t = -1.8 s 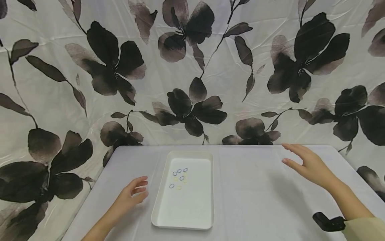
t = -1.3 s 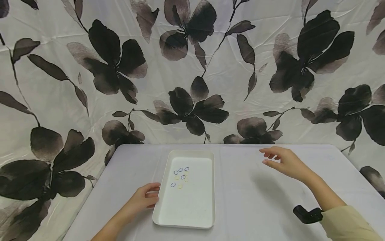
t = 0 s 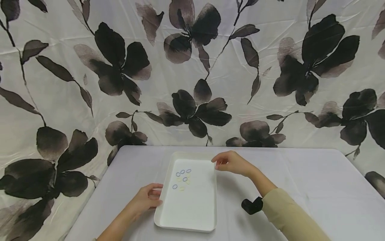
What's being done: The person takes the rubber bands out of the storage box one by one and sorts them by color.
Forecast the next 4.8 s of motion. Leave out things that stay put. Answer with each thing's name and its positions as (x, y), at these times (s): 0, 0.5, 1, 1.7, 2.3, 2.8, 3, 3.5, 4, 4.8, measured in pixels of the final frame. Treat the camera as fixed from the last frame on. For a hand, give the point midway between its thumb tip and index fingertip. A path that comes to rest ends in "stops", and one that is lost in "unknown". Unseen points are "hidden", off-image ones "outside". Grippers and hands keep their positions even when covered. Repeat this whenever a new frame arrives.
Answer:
yellow rubber band: (188, 182) (188, 182) (188, 182) (188, 182) (192, 181) (194, 170) (197, 166) (208, 164) (219, 165) (232, 169)
right hand: (208, 165) (194, 170) (186, 176) (184, 182) (188, 178) (189, 169) (192, 166) (203, 163) (213, 163) (227, 167)

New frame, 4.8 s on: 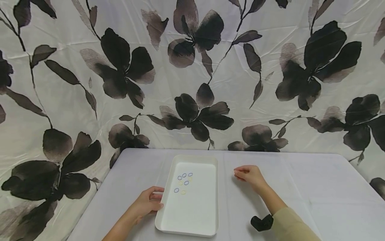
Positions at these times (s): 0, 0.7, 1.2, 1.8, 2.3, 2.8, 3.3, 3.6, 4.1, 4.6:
yellow rubber band: (235, 172) (234, 178) (233, 181) stops
right hand: (229, 170) (228, 175) (226, 178) (229, 175) (222, 168) (212, 165) (202, 167) (196, 170) (187, 176) (180, 182)

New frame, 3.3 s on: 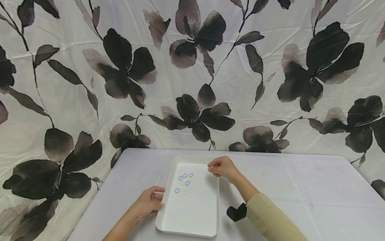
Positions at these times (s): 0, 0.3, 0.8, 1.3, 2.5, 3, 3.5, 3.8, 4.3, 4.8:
yellow rubber band: (185, 193) (185, 193) (185, 193) (185, 193) (185, 193) (186, 192) (189, 187) (191, 185) (195, 182) (201, 178)
right hand: (203, 167) (197, 170) (188, 176) (181, 182) (180, 191) (183, 189) (184, 186) (186, 183) (189, 180) (196, 176)

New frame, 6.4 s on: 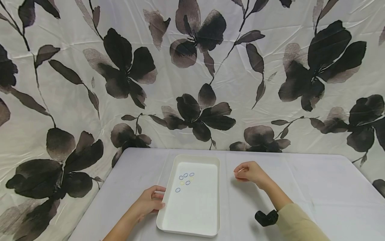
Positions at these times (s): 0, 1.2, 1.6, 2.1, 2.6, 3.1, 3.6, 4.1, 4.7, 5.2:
yellow rubber band: (235, 174) (242, 181) stops
right hand: (228, 172) (237, 180) (235, 180) (237, 179) (236, 174) (226, 169) (208, 169) (190, 176) (177, 186) (172, 188)

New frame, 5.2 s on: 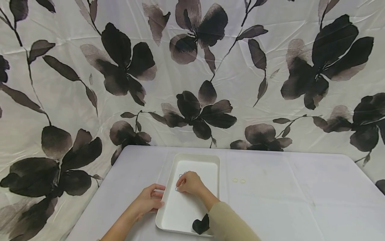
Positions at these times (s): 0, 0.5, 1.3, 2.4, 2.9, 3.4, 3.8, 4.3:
blue rubber band: (177, 189) (179, 189) (187, 181) (207, 177) (216, 178) (224, 178) (231, 181) (234, 189)
right hand: (172, 186) (174, 188) (183, 181) (201, 175) (210, 176) (217, 176) (224, 179) (227, 187)

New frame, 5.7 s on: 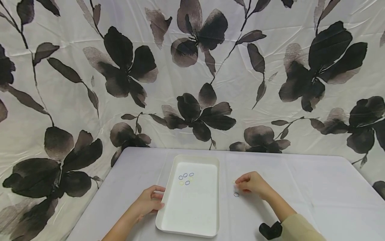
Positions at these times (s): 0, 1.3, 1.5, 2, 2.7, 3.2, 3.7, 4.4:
right hand: (230, 184) (201, 171) (197, 172) (187, 175) (181, 181) (183, 182) (184, 180) (188, 177)

